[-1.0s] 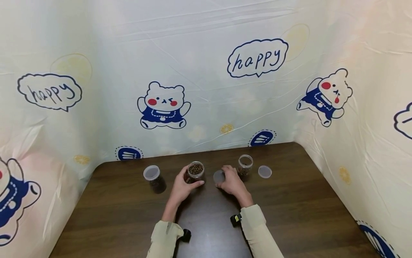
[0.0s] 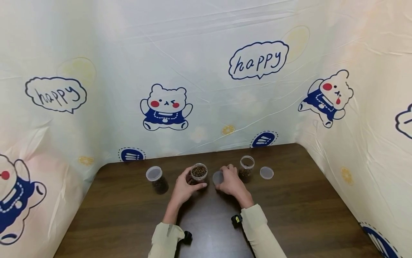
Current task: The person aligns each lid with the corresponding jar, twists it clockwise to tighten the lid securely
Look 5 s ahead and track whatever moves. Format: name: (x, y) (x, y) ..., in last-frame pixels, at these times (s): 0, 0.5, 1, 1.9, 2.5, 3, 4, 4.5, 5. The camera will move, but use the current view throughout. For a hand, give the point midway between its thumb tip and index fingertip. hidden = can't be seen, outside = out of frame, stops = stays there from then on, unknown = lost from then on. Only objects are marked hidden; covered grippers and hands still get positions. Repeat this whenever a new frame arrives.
wide clear jar of brown pellets: (199, 176) (200, 181) (200, 194) (201, 200) stops
wide translucent round lid: (219, 178) (219, 182) (224, 194) (223, 201) (225, 200) (225, 197) (228, 193) (225, 190) (222, 187)
left hand: (195, 175) (197, 180) (199, 195) (199, 202) stops
right hand: (212, 179) (213, 183) (218, 196) (218, 203) (220, 204) (219, 198) (220, 195) (216, 192) (214, 189)

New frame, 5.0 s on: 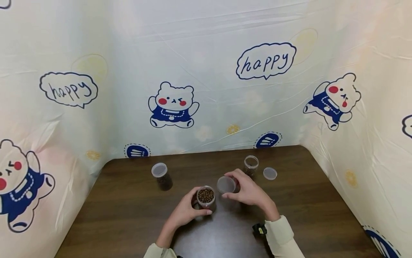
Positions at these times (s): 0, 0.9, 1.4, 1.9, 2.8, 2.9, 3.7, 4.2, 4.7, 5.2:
wide translucent round lid: (226, 185) (207, 193) stops
right hand: (218, 187) (199, 195) (197, 197) stops

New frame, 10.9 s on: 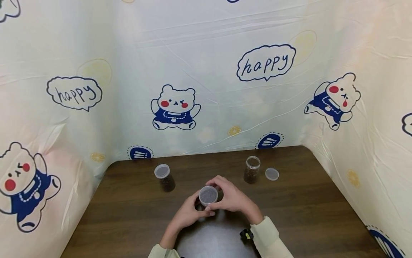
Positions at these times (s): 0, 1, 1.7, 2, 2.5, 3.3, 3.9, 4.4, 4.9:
wide clear jar of brown pellets: (207, 201) (207, 201) (207, 201) (207, 201) (208, 200) (211, 192) (211, 185) (211, 179) (211, 176)
wide translucent round lid: (208, 196) (208, 196) (208, 196) (208, 196) (208, 195) (212, 186) (211, 179) (211, 173) (210, 170)
left hand: (207, 201) (207, 202) (206, 202) (204, 203) (205, 203) (208, 195) (208, 187) (208, 181) (207, 178)
right hand: (199, 197) (200, 198) (200, 200) (200, 200) (200, 199) (203, 191) (205, 183) (206, 176) (205, 173)

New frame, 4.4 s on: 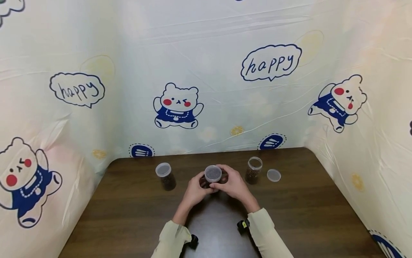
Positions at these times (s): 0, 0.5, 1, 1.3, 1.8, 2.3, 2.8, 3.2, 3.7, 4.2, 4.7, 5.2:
left hand: (209, 181) (209, 178) (207, 176) (207, 177) (207, 177) (205, 172) (208, 167) (217, 158) (233, 158) (245, 162) (249, 165) (252, 167)
right hand: (207, 176) (206, 173) (206, 172) (206, 172) (207, 172) (209, 170) (212, 163) (224, 158) (249, 156) (264, 164) (267, 173) (267, 175)

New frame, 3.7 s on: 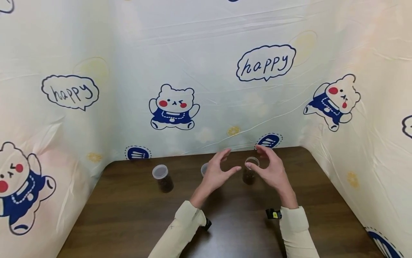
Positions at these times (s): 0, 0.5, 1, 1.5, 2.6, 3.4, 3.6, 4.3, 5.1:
narrow clear jar of brown pellets: (251, 170) (251, 170) (251, 170) (252, 169) (250, 168) (243, 173) (239, 181) (215, 197) (209, 198)
small translucent round lid: (271, 175) (271, 175) (271, 175) (271, 175) (268, 174) (260, 176) (255, 180) (239, 195) (236, 201)
left hand: (230, 158) (242, 162) (246, 165) (249, 167) (247, 168) (242, 174) (238, 180) (219, 196) (212, 199)
right hand: (246, 156) (261, 164) (264, 172) (264, 175) (261, 175) (253, 178) (248, 183) (232, 198) (230, 204)

